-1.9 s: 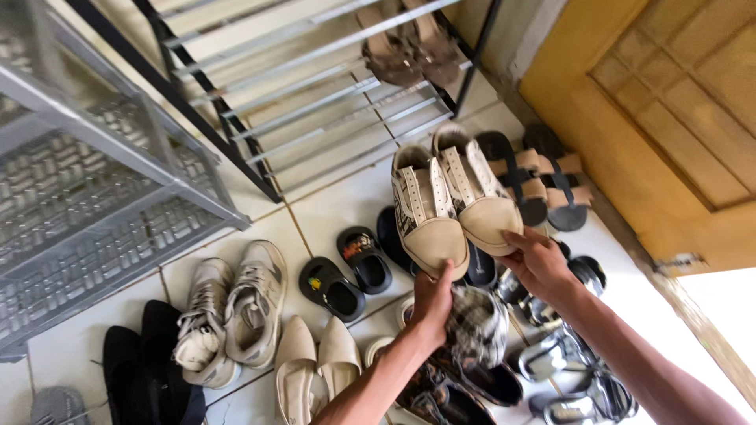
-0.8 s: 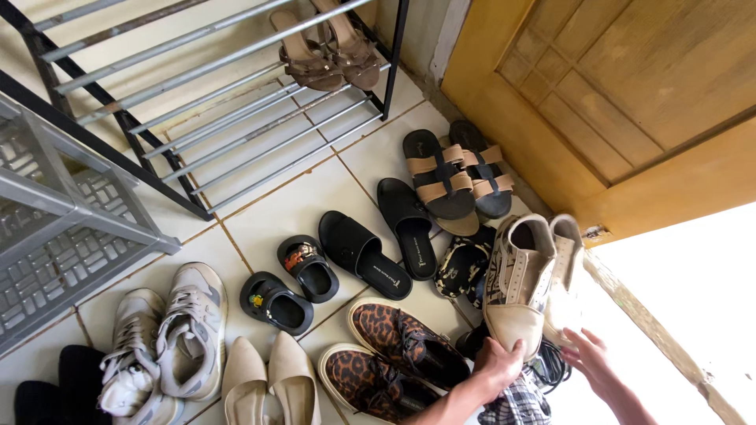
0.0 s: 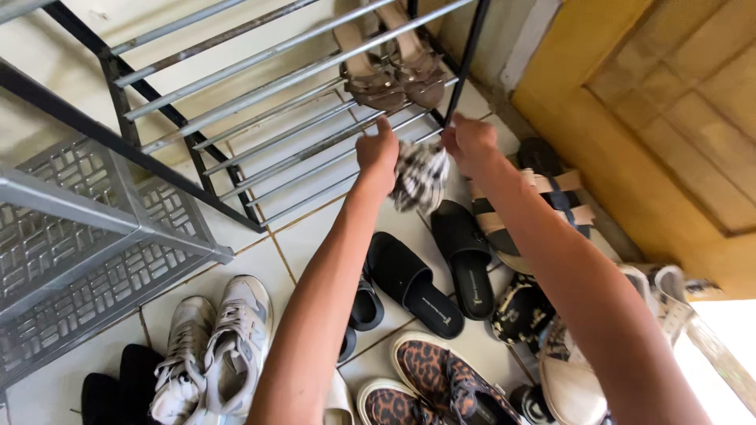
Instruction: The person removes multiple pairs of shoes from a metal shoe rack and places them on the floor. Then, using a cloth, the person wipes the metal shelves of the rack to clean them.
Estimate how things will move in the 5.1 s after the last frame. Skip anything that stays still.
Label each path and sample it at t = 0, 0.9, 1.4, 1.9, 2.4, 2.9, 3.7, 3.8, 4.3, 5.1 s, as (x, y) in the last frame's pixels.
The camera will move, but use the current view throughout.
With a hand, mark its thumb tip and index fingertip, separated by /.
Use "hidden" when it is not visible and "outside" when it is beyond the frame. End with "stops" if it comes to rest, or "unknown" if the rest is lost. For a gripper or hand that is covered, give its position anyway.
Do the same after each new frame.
pair of brown studded heeled sandals: (390, 68) (396, 83) (391, 79) (445, 195) (474, 271) (437, 267) stops
plaid cloth: (419, 176) (421, 161) (410, 171) (467, 330) (479, 389) (318, 268) (256, 221) (258, 221) (270, 257) hidden
black metal shoe rack with chrome bars: (283, 106) (283, 106) (283, 106) (283, 106) (283, 106) (283, 106) (303, 88) (304, 91) hidden hidden
left hand: (382, 116)/(382, 140) (384, 108)/(400, 116) (377, 114)/(385, 125) (438, 248)/(445, 264) (468, 316)/(475, 331) (268, 208)/(225, 223) (205, 161)/(198, 164) (209, 164)/(201, 167) (215, 197)/(234, 207) unknown
right hand: (455, 112)/(454, 123) (441, 112)/(435, 107) (435, 118)/(434, 115) (514, 251)/(505, 237) (530, 319)/(525, 307) (471, 215)/(482, 191) (403, 94)/(396, 93) (401, 95)/(395, 94) (237, 266)/(220, 202) unknown

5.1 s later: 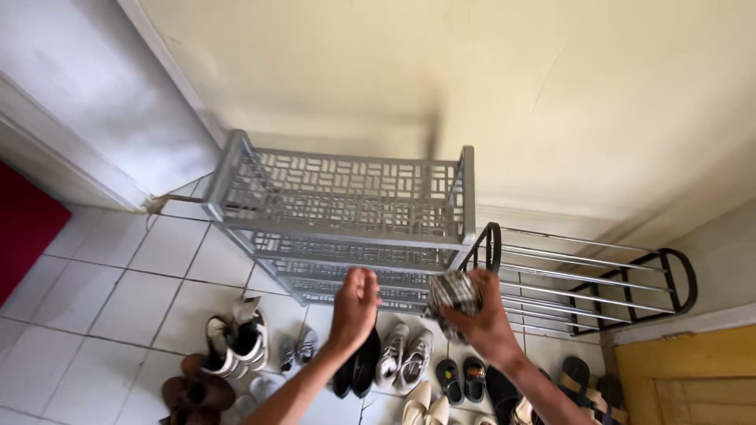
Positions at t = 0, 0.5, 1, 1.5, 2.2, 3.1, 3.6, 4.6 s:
plaid cloth: (454, 297) (429, 200) (361, 199) (366, 205) (293, 157) (247, 108) (349, 168) (367, 161)
left hand: (374, 276)/(375, 280) (222, 149)/(192, 136) (205, 154)/(203, 144) (211, 157)/(200, 143) (199, 159)/(206, 151) (212, 170)/(207, 160) (214, 142)/(199, 116) (213, 145)/(197, 119)
right hand: (444, 310)/(468, 276) (411, 211)/(449, 180) (349, 206)/(348, 182) (380, 209)/(399, 177) (277, 182)/(272, 156) (246, 101)/(249, 96) (355, 176)/(350, 150) (370, 195)/(373, 157)

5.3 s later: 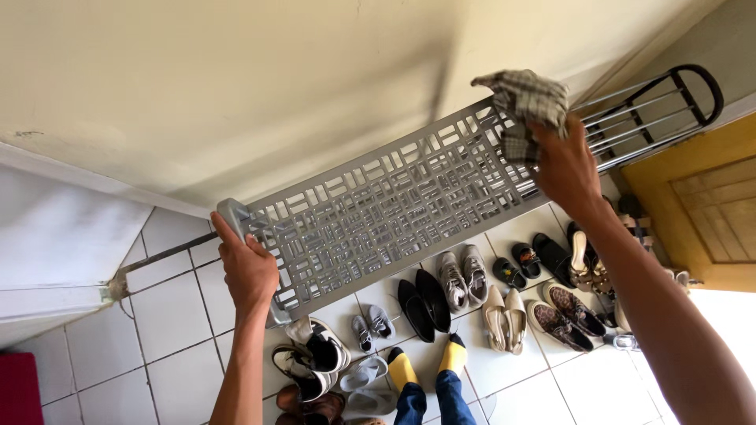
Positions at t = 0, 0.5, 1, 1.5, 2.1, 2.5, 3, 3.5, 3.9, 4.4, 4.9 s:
plaid cloth: (523, 106) (494, 151) (387, 229) (492, 269) (462, 159) (449, 137) hidden hidden hidden hidden (361, 330)
left hand: (250, 238)/(210, 217) (252, 242)/(214, 222) (254, 242)/(214, 224) (456, 242)/(445, 200) (489, 174)/(469, 124) (489, 174)/(465, 124) (489, 186)/(470, 133) (431, 217)/(439, 158) (399, 243)/(421, 182) (391, 248)/(412, 191) (387, 247)/(406, 193)
right hand: (542, 156)/(533, 130) (503, 182)/(503, 157) (401, 264)/(374, 249) (514, 275)/(496, 261) (476, 186)/(453, 176) (466, 192)/(440, 184) (427, 231)/(428, 211) (364, 265)/(366, 254) (325, 276)/(322, 264) (325, 306)/(325, 293) (344, 309)/(330, 300)

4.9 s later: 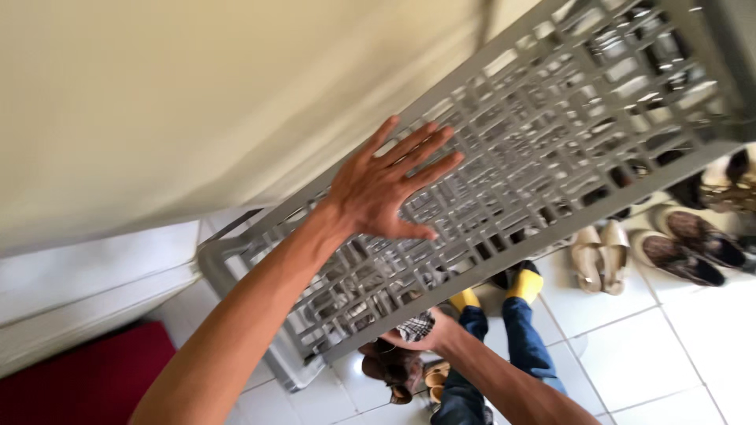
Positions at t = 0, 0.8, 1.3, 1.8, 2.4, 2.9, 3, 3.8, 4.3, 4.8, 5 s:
plaid cloth: (415, 327) (710, 269) (418, 292) (471, 329) (491, 144) (446, 204) (539, 100) (245, 216) (476, 365) (330, 151) (326, 156)
left hand: (434, 244)/(456, 159) (447, 242)/(470, 161) (452, 197)/(468, 141) (448, 190)/(460, 145) (442, 186)/(429, 116) (362, 105)/(365, 120) (347, 120)/(346, 138) (346, 166)/(314, 112) (351, 168)/(368, 175) (364, 192)/(363, 160) (375, 196)/(369, 161)
right hand: (392, 304)/(376, 290) (609, 244)/(595, 233) (399, 335)/(388, 320) (502, 340)/(482, 324) (478, 209)/(478, 154) (494, 196)/(498, 157) (566, 128)/(576, 80) (287, 266)/(270, 258) (478, 333)/(473, 326) (369, 216)/(343, 213) (359, 222)/(332, 218)

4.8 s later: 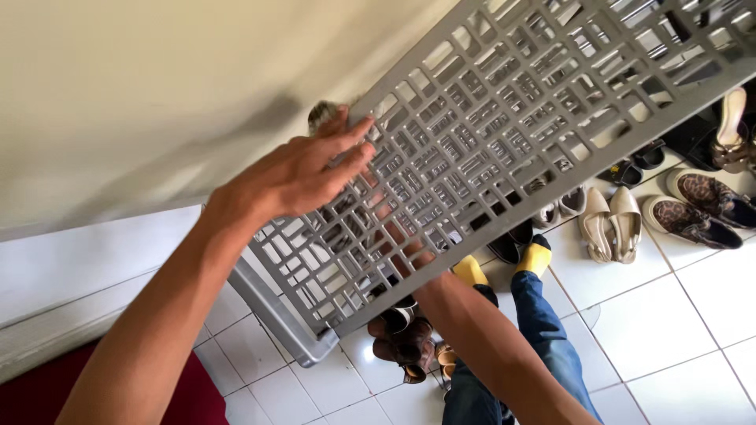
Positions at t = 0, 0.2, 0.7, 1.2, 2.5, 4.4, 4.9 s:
plaid cloth: (327, 118) (323, 123) (310, 136) (518, 269) outside (556, 136) (516, 111)
left hand: (366, 154)/(365, 118) (380, 158)/(372, 121) (380, 155)/(370, 130) (421, 186)/(378, 125) (444, 217)/(406, 148) unknown
right hand: (373, 190)/(343, 188) (361, 196)/(331, 194) (377, 190)/(350, 186) (553, 248)/(529, 224) outside (546, 102)/(547, 99) (516, 114)/(521, 101)

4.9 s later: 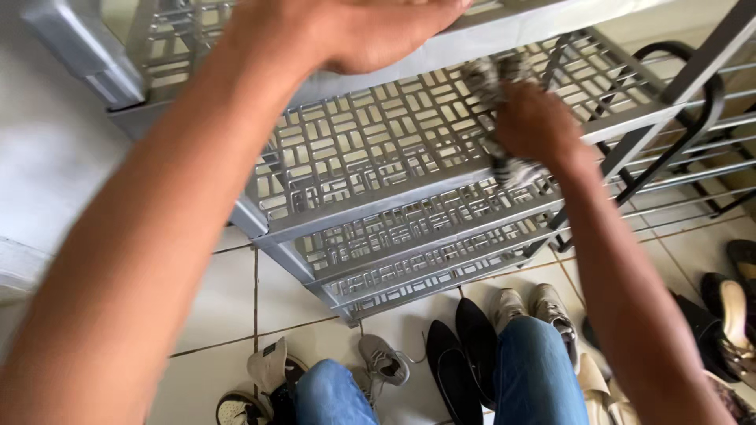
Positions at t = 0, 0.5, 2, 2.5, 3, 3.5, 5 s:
plaid cloth: (502, 118) hidden (278, 157) (451, 117) (477, 83) (517, 106) (558, 163)
left hand: outside/(429, 28) (493, 11)/outside (448, 147)/(453, 107) (417, 171)/(389, 111) (413, 167)/(374, 120) (424, 172)/(383, 125) (427, 171)/(389, 125)
right hand: (503, 116)/(508, 112) (289, 209)/(287, 182) (321, 182)/(310, 157) (480, 129)/(457, 111) (488, 93)/(484, 75) (553, 133)/(513, 117) (595, 170)/(573, 117)

